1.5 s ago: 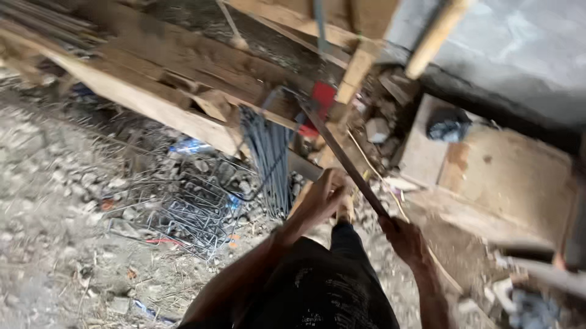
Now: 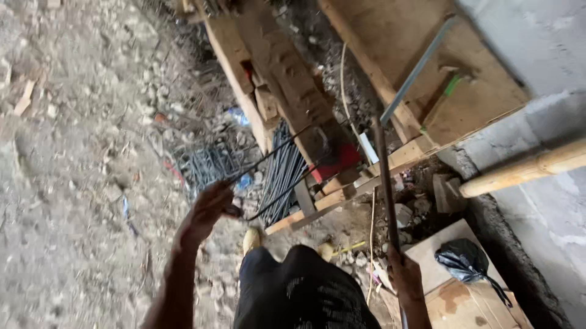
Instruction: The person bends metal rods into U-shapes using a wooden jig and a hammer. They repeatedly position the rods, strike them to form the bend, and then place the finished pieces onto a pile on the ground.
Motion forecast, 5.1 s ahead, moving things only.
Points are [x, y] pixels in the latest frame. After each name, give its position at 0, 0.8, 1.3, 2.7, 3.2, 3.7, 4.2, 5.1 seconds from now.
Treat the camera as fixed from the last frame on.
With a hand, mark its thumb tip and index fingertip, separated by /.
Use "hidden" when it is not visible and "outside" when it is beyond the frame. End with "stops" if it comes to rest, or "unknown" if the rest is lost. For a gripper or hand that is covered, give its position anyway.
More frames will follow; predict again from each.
bent rectangular rebar stirrup: [277, 172] [282, 170] [283, 166] [215, 110] [229, 107] [231, 108] [130, 4] [213, 74]
long rusty steel bending bar: [388, 196] [385, 199] [387, 206] [324, 235] [316, 231] [314, 237] [311, 243] [313, 245]
left hand: [237, 190]/[238, 177] [237, 187]/[244, 185] [233, 188]/[241, 182] [182, 144]/[182, 143] [227, 111]/[222, 99] [243, 99]/[243, 94] [118, 6]/[128, 8] [193, 103]/[208, 104]
right hand: [388, 246]/[385, 260] [385, 248]/[383, 261] [383, 252]/[381, 264] [336, 284]/[342, 299] [326, 280]/[331, 296] [320, 285]/[321, 300] [319, 296]/[322, 299] [326, 309]/[327, 304]

